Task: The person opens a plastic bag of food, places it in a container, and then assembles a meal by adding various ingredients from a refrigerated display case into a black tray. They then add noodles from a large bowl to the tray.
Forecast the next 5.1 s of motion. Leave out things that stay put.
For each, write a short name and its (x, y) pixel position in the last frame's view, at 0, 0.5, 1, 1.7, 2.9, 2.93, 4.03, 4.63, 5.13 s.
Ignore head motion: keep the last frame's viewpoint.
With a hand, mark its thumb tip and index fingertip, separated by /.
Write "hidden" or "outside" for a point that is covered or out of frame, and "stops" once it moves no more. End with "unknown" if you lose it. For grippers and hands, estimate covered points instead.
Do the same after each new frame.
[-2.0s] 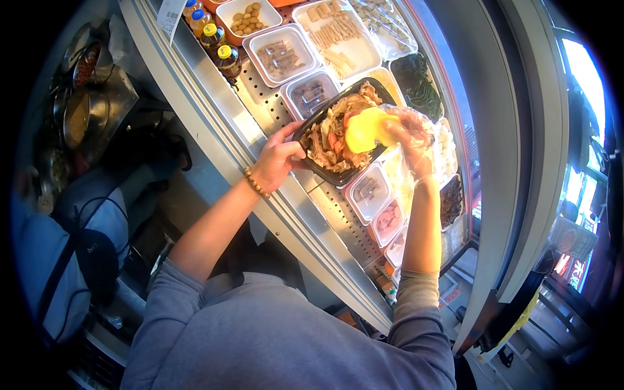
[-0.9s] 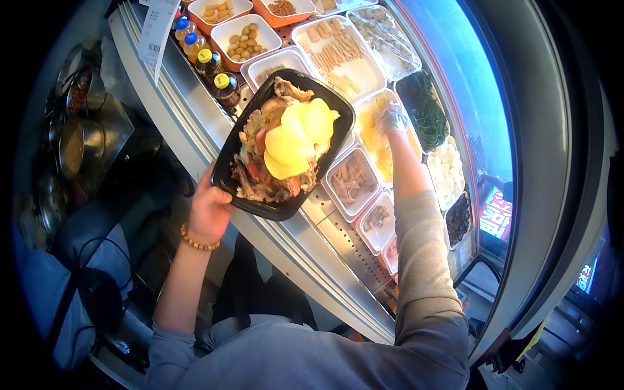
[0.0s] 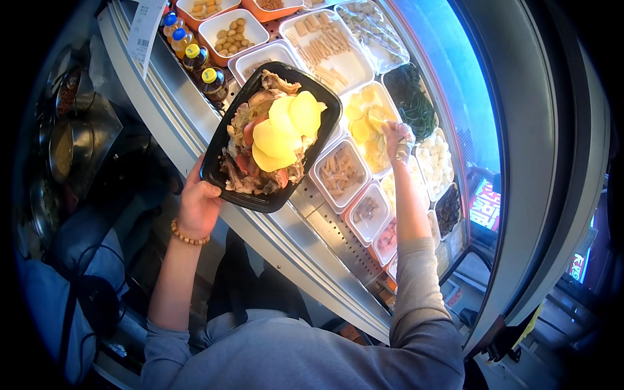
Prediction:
black food tray: (272, 136) (273, 133) (275, 138) (279, 141) (321, 199) (314, 197) (274, 164) (309, 187) (390, 326)
large handful of potato slices: (287, 130) (288, 126) (291, 130) (296, 132) (341, 187) (333, 187) (285, 160) (328, 186) (395, 326)
few potato slices: (380, 119) (388, 147) (395, 155) (411, 147) (290, 198) (282, 194) (230, 175) (279, 186) (385, 320)
potato slice: hidden hidden hidden hidden hidden hidden (367, 120) (379, 179) (427, 336)
left hand: (212, 187)/(221, 147) (211, 186)/(221, 147) (212, 187)/(224, 147) (216, 189)/(227, 150) (252, 240)/(274, 198) (245, 237)/(266, 195) (200, 211)/(214, 168) (237, 219)/(259, 180) (370, 344)/(388, 320)
right hand: (384, 126)/(388, 125) (390, 140)/(393, 137) (399, 151)/(399, 152) (417, 155)/(419, 151) (338, 256)/(341, 237) (357, 246)/(365, 229) (363, 115)/(369, 115) (402, 188)/(397, 174) (420, 363)/(429, 357)

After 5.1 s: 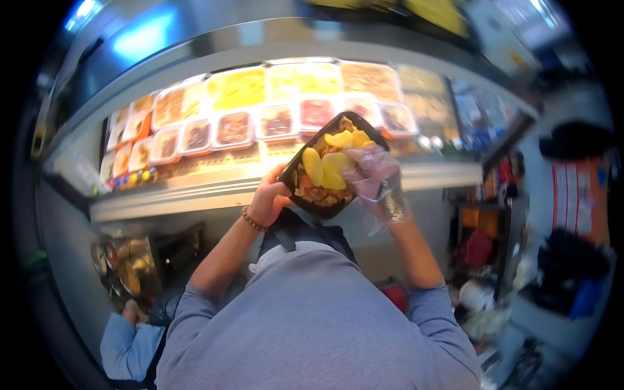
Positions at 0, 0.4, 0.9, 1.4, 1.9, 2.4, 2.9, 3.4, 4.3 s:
black food tray: (333, 165) (481, 248) (513, 301) (531, 333) (514, 369) outside outside stops
large handful of potato slices: (339, 161) (473, 249) (508, 309) (528, 327) (512, 367) outside outside stops
few potato slices: (312, 166) (474, 237) (519, 298) (535, 326) (520, 362) outside stops
potato slice: (337, 139) (495, 236) (520, 301) (520, 345) (516, 372) outside stops
clear plastic lid: hidden hidden hidden (504, 384) (504, 384) (504, 384) (504, 384) (504, 384) outside
left hand: (291, 190)/(302, 163) (450, 237)/(459, 229) (507, 279)/(507, 280) (532, 314)/(528, 318) (519, 354)/(515, 357) (486, 389)/outside outside (505, 377)/(503, 375) outside
right hand: (353, 164)/(353, 152) (482, 256)/(490, 250) (517, 290)/(520, 288) (540, 348)/(540, 349) outside outside outside outside outside

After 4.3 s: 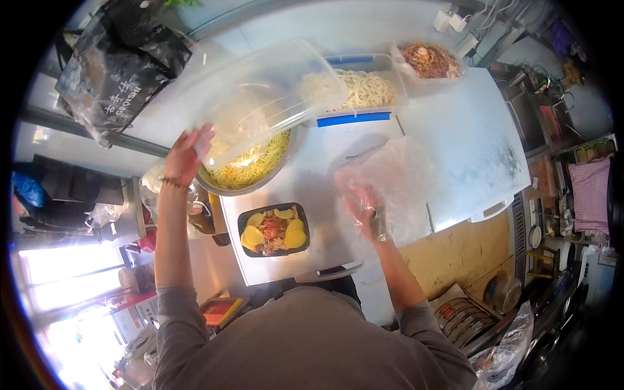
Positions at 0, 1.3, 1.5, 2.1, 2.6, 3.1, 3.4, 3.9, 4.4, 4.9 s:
clear plastic lid: (265, 102) (349, 85) (347, 82) (352, 79) (354, 78) (359, 78) (331, 86) stops
clear noodle box with blue clips: (359, 91) (352, 93) (350, 91) (355, 87) (356, 84) (360, 83) (335, 92) stops
left hand: (197, 131)/(200, 127) (292, 94)/(290, 96) (298, 99)/(295, 100) (314, 99)/(300, 93) (315, 99)/(302, 96) (317, 93)/(302, 95) (243, 134)/(244, 119) (297, 275)/(302, 253) (304, 273)/(302, 249) (253, 317)/(249, 313)
right hand: (347, 200)/(352, 188) (398, 90)/(395, 95) (404, 82)/(405, 93) (410, 86)/(412, 91) (408, 80)/(413, 79) (409, 78)/(417, 75) (367, 111)/(371, 100) (290, 173)/(292, 163) (259, 124)/(259, 116) (242, 124)/(239, 118)

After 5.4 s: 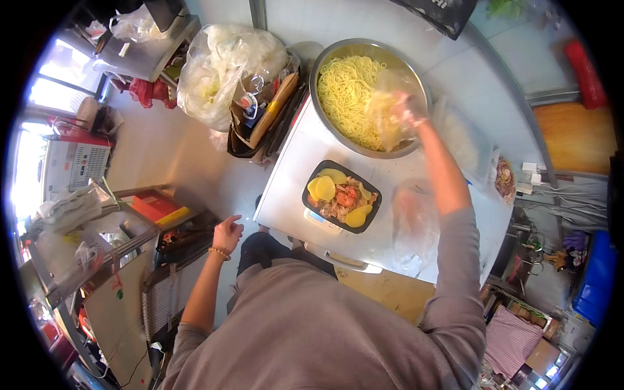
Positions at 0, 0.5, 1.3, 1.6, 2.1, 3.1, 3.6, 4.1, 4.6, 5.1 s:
crumpled clear plastic bag: (393, 107) (390, 92) (484, 52) (540, 38) (539, 29) (576, 65) (528, 93) (450, 135) (370, 178) (357, 184)
handful of yellow noodles: (388, 115) (376, 101) (434, 69) (489, 51) (499, 44) (506, 62) (467, 100) (406, 157) (337, 215) (330, 193)
left hand: (240, 227)/(240, 219) (213, 233)/(214, 227) (212, 231)/(214, 227) (214, 231)/(215, 227) (215, 240)/(217, 236) (216, 232)/(218, 227) (216, 227)/(218, 224) (220, 216)/(222, 212) (220, 215)/(222, 212) (220, 223)/(221, 219)
right hand: (389, 109)/(391, 91) (375, 95)/(377, 77) (490, 43)/(496, 39) (537, 26)/(537, 21) (543, 14)/(540, 10) unknown

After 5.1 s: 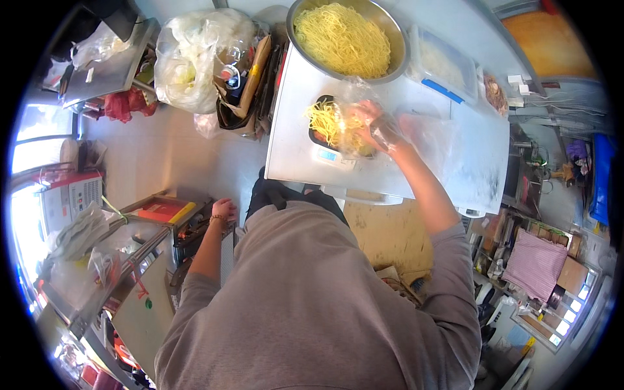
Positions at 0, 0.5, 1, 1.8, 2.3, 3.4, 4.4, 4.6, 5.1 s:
crumpled clear plastic bag: (359, 112) (376, 111) (398, 128) (337, 106) (350, 116) (405, 52) (363, 36) stops
left hand: (230, 200)/(231, 197) (251, 162)/(251, 157) (286, 142)/(287, 136) (291, 147)/(293, 140) (281, 156)/(282, 149) (292, 142)/(294, 134) (299, 128)/(303, 122) (300, 129)/(306, 119) (301, 135)/(310, 113)
right hand: (357, 131)/(350, 109) (382, 121)/(376, 106) (399, 117)/(382, 110) (323, 113)/(323, 106) (342, 119)/(338, 114) (415, 35)/(407, 37) (368, 155)/(363, 162) (393, 169)/(389, 176) (412, 229)/(408, 228)

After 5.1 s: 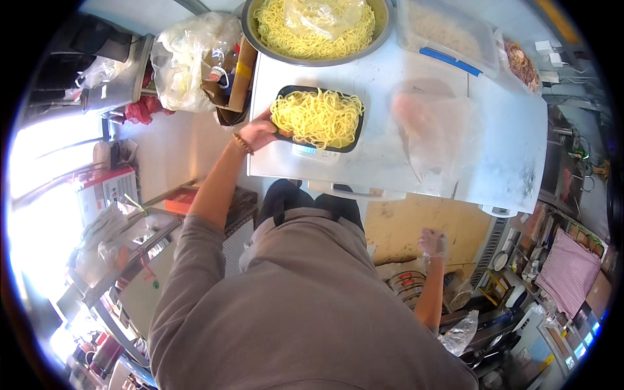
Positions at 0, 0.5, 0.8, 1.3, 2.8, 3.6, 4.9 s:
black food tray: (317, 119) (269, 114) (183, 98) (98, 110) (69, 282) (80, 322) (80, 319)
handful of yellow noodles: (317, 117) (271, 112) (186, 96) (98, 108) (68, 285) (79, 324) (79, 320)
left hand: (273, 130)/(288, 104) (227, 134)/(243, 109) (158, 130)/(165, 105) (95, 138)/(94, 123) (73, 287)/(75, 289) (83, 325)/(84, 326) (93, 310)/(93, 308)
right hand: (426, 227)/(423, 225) (366, 219)/(366, 217) (242, 176)/(246, 151) (186, 110)/(185, 99) (75, 222)/(75, 224) (86, 283)/(86, 282) (87, 303)/(91, 301)

